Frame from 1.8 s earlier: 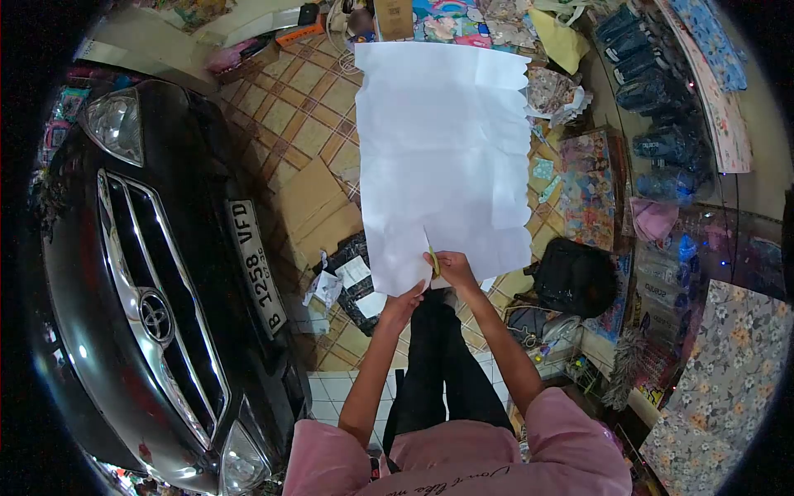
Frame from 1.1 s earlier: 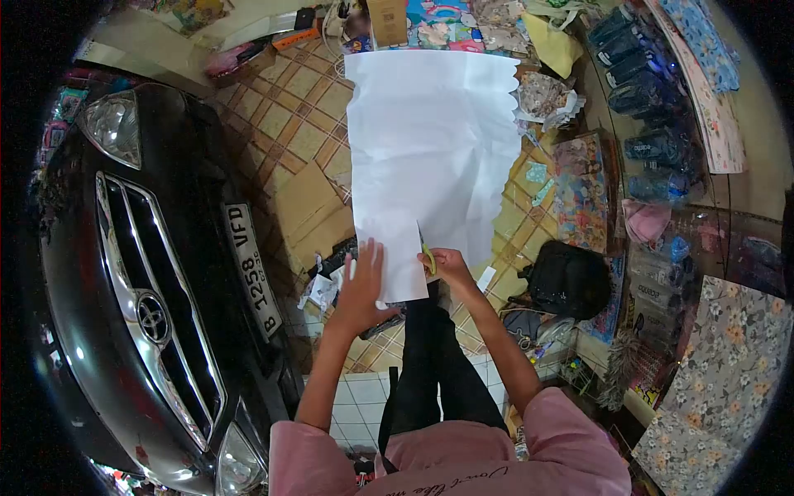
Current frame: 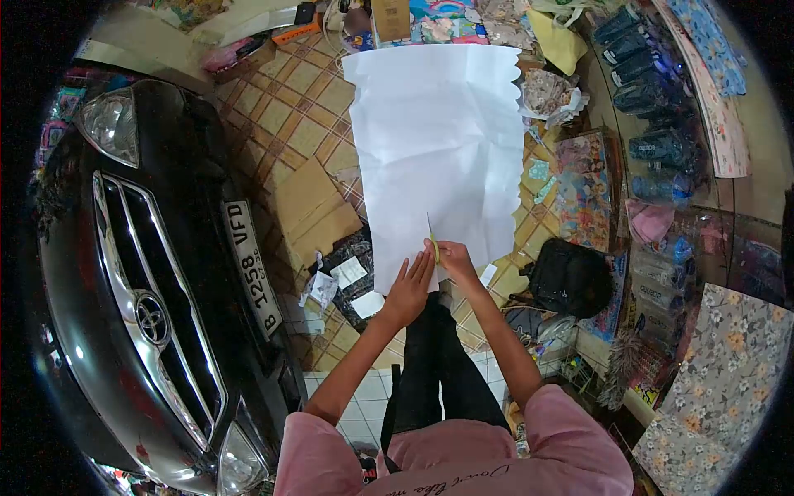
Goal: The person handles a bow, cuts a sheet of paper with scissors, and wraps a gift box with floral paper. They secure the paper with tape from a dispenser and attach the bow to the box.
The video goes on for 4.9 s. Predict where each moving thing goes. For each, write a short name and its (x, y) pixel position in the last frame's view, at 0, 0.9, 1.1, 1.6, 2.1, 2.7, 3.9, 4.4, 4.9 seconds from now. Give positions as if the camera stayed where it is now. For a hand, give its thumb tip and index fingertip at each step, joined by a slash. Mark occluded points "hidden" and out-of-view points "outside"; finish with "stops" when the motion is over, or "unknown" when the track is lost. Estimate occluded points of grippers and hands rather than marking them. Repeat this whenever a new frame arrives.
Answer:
yellow-green scissors: (434, 243) (425, 239) (421, 235) (417, 224) (418, 217) (406, 209) (398, 191) (425, 198) (470, 282)
large blue floral paper sheet with white back and scalloped edge: (437, 161) (427, 162) (426, 162) (420, 153) (414, 149) (405, 147) (403, 148) (407, 148) (415, 173)
left hand: (421, 288)/(431, 255) (417, 298)/(432, 269) (416, 298)/(430, 268) (421, 298)/(434, 270) (431, 301)/(445, 273) (420, 303)/(434, 271) (433, 314)/(443, 286) (441, 317)/(444, 292) (357, 240)/(300, 192)
right hand: (427, 243)/(425, 250) (415, 237)/(421, 244) (410, 233)/(417, 241) (408, 224)/(414, 232) (409, 218)/(417, 227) (395, 207)/(406, 216) (387, 193)/(399, 200) (414, 205)/(416, 203) (457, 298)/(456, 276)

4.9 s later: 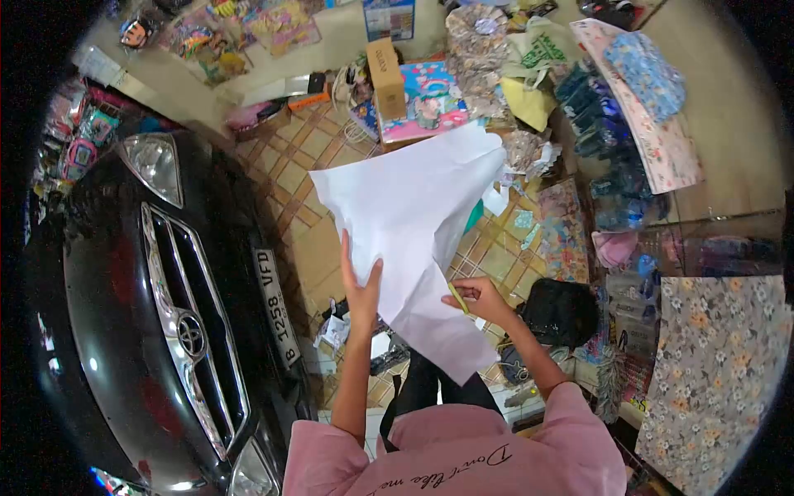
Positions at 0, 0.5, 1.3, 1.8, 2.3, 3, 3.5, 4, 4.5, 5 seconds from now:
yellow-green scissors: (454, 293) (519, 304) (639, 200) (635, 179) (616, 161) (602, 152) (609, 143) (581, 150) (571, 176) (572, 174)
large blue floral paper sheet with white back and scalloped edge: (416, 223) (511, 165) (642, 92) (644, 84) (617, 79) (606, 70) (596, 82) (588, 93) (603, 102) (602, 93)
left hand: (382, 264)/(347, 235) (435, 245)/(389, 186) (599, 144)/(560, 71) (605, 152)/(568, 83) (580, 160)/(533, 92) (575, 168)/(523, 105) unknown
right hand: (446, 302)/(445, 290) (507, 321)/(502, 307) (637, 210)/(624, 204) (632, 179)/(618, 173) (617, 172)/(601, 172) (598, 162)/(592, 161) (604, 153)/(598, 152) (577, 160)/(580, 157) (564, 186)/(564, 172) (566, 192)/(563, 175)

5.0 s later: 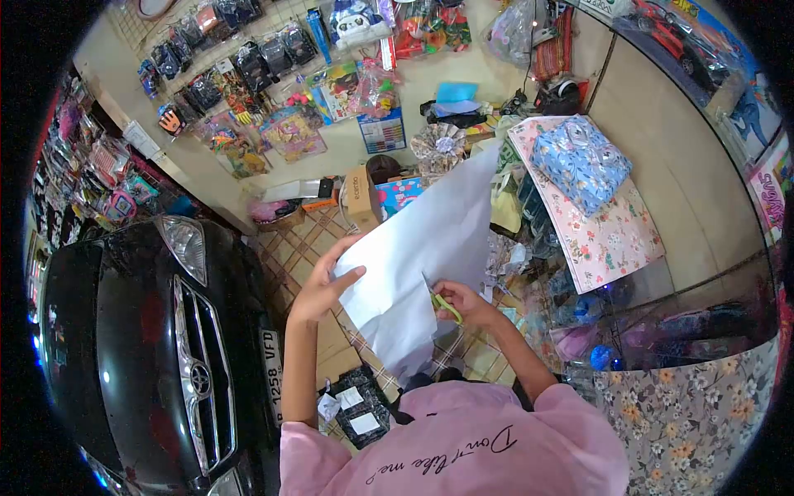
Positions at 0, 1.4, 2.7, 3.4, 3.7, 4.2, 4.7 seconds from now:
yellow-green scissors: (442, 301) (464, 311) (460, 310) (463, 316) (466, 317) (470, 322) (614, 269)
large blue floral paper sheet with white back and scalloped edge: (424, 248) (425, 284) (430, 289) (440, 290) (453, 277) (483, 339) (483, 339)
blue floral paper strip with white back: hidden hidden hidden hidden (425, 333) (428, 343) (447, 309)
left hand: (366, 272)/(367, 240) (409, 296)/(403, 270) (409, 300)/(402, 272) (428, 299)/(392, 242) (442, 304)/(408, 244) (445, 314)/(436, 270) (477, 285)/(474, 280)
right hand: (433, 316)/(434, 302) (460, 326)/(459, 312) (452, 324)/(459, 317) (452, 328)/(458, 321) (454, 327)/(459, 321) (459, 332)/(462, 325) (602, 275)/(622, 261)

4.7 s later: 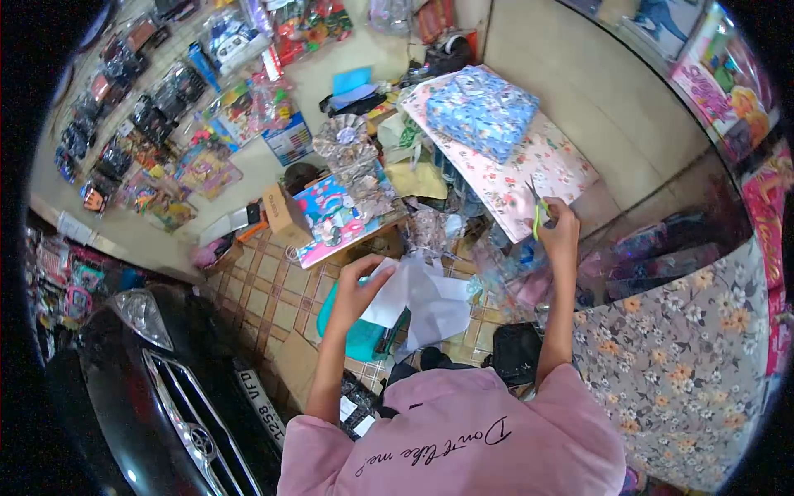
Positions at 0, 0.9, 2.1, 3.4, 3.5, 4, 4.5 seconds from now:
yellow-green scissors: (540, 211) (568, 219) stops
blue floral paper strip with white back: (387, 298) (492, 232) (533, 201) (525, 190) stops
left hand: (391, 271)/(389, 266) (520, 176)/(516, 157) (559, 216)/(565, 203) (416, 302)/(416, 299) (410, 326)/(410, 323) (392, 347)/(391, 343) (380, 325)/(378, 320)
right hand: (528, 220)/(547, 199) (530, 224)/(541, 208) (577, 198)/(584, 189) (453, 321)/(451, 310) (438, 329)/(437, 317) (416, 335)/(414, 326) (445, 320)/(440, 311)

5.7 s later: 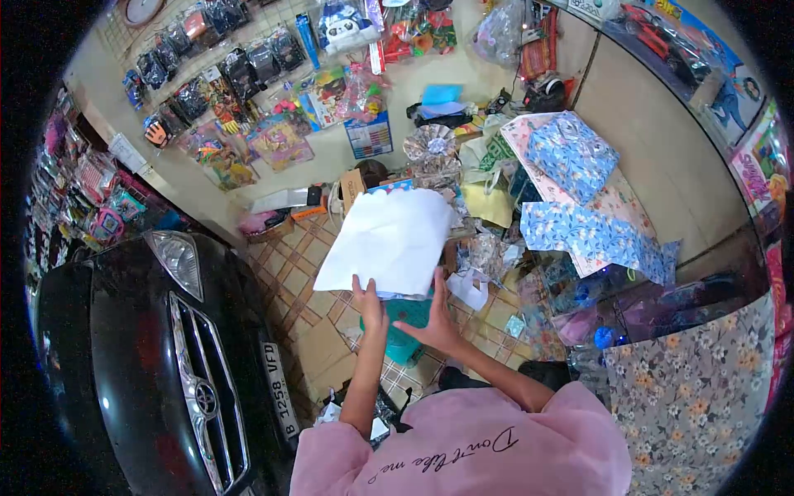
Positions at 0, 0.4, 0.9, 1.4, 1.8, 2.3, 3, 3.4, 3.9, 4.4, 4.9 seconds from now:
large blue floral paper sheet with white back and scalloped edge: (388, 242) (383, 258) (410, 288) (397, 308) (381, 304) (374, 312) (383, 314) (388, 285) (510, 298) (495, 200) (491, 171)
left hand: (372, 281)/(356, 274) (349, 293)/(334, 283) (383, 299)/(361, 286) (433, 333)/(428, 321) (368, 333)/(371, 327) (355, 339)/(343, 336) (374, 355)/(373, 356) (369, 296)/(338, 286) (494, 267)/(489, 228) (434, 157)/(423, 143) (408, 124)/(401, 119)
right hand: (402, 322)/(436, 272) (466, 280)/(461, 278) (477, 330)/(469, 329) (424, 325)/(415, 320) (344, 330)/(336, 324) (384, 309)/(379, 295) (385, 312)/(377, 293) (405, 336)/(396, 303) (533, 281)/(527, 267) (561, 164)/(563, 144) (566, 171)/(564, 161)

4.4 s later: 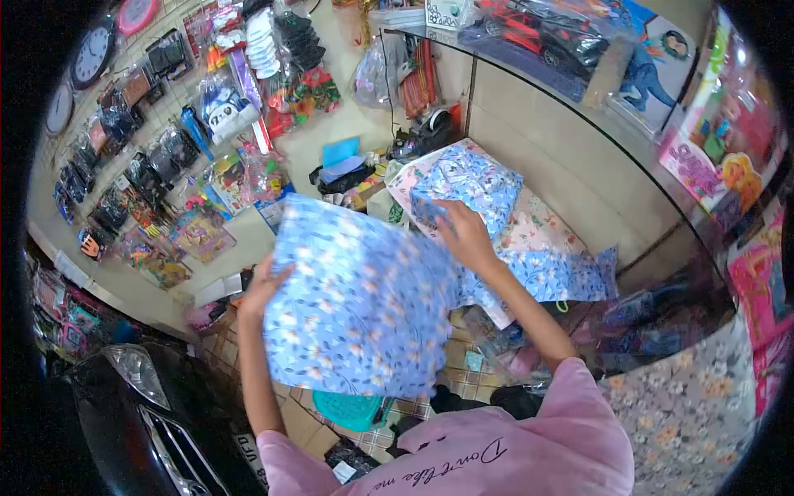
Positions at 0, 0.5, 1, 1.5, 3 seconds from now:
large blue floral paper sheet with white back and scalloped edge: (360, 301) (359, 259) (353, 252) (426, 233) (457, 243)
gift box wrapped in blue floral paper: (469, 192) (481, 192) (506, 219) (533, 192) (486, 222)
left hand: (294, 267)/(286, 249) (269, 232)/(267, 222) (274, 229)/(277, 222) (370, 197)/(361, 185) (430, 205)/(431, 200)
right hand: (436, 228)/(436, 203) (454, 224)/(451, 212) (482, 241)/(469, 204) (516, 225)/(549, 158) (495, 276)/(538, 241)

